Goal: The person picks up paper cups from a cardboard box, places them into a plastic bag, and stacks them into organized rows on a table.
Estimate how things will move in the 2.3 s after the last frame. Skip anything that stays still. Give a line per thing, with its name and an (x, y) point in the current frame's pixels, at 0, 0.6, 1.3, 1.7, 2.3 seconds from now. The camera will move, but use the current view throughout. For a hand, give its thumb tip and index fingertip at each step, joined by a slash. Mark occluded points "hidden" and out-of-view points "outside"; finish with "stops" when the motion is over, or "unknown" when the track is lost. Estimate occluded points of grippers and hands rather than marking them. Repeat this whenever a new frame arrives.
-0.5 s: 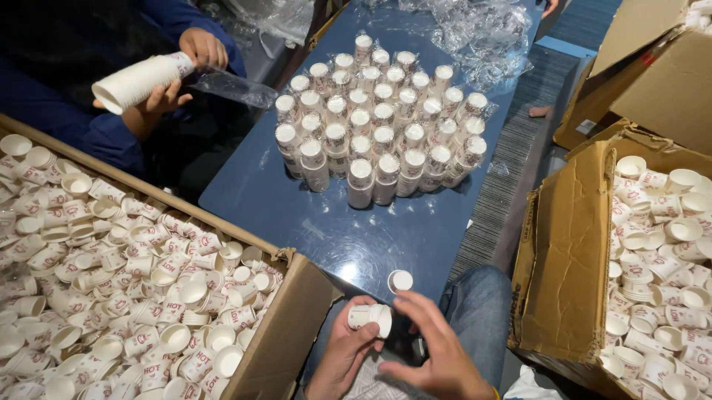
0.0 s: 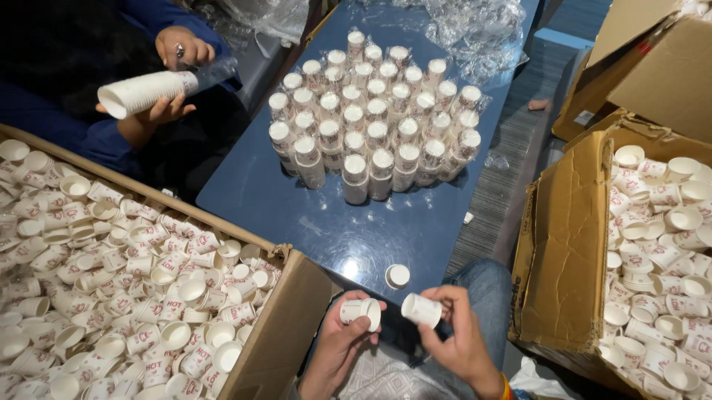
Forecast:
short stack of white printed paper cups: (360, 313) (359, 311) (358, 305) (357, 302) (346, 269)
white paper cup with red print: (422, 310) (401, 272) (407, 272) (409, 279) (392, 245)
left hand: (370, 314)/(369, 299) (368, 317)/(366, 296) (369, 313)/(366, 293) (369, 307)/(366, 288) (368, 271)/(350, 255)
right hand: (418, 330)/(431, 305) (396, 279)/(403, 263) (402, 286)/(420, 269) (402, 291)/(414, 282) (385, 287)/(401, 258)

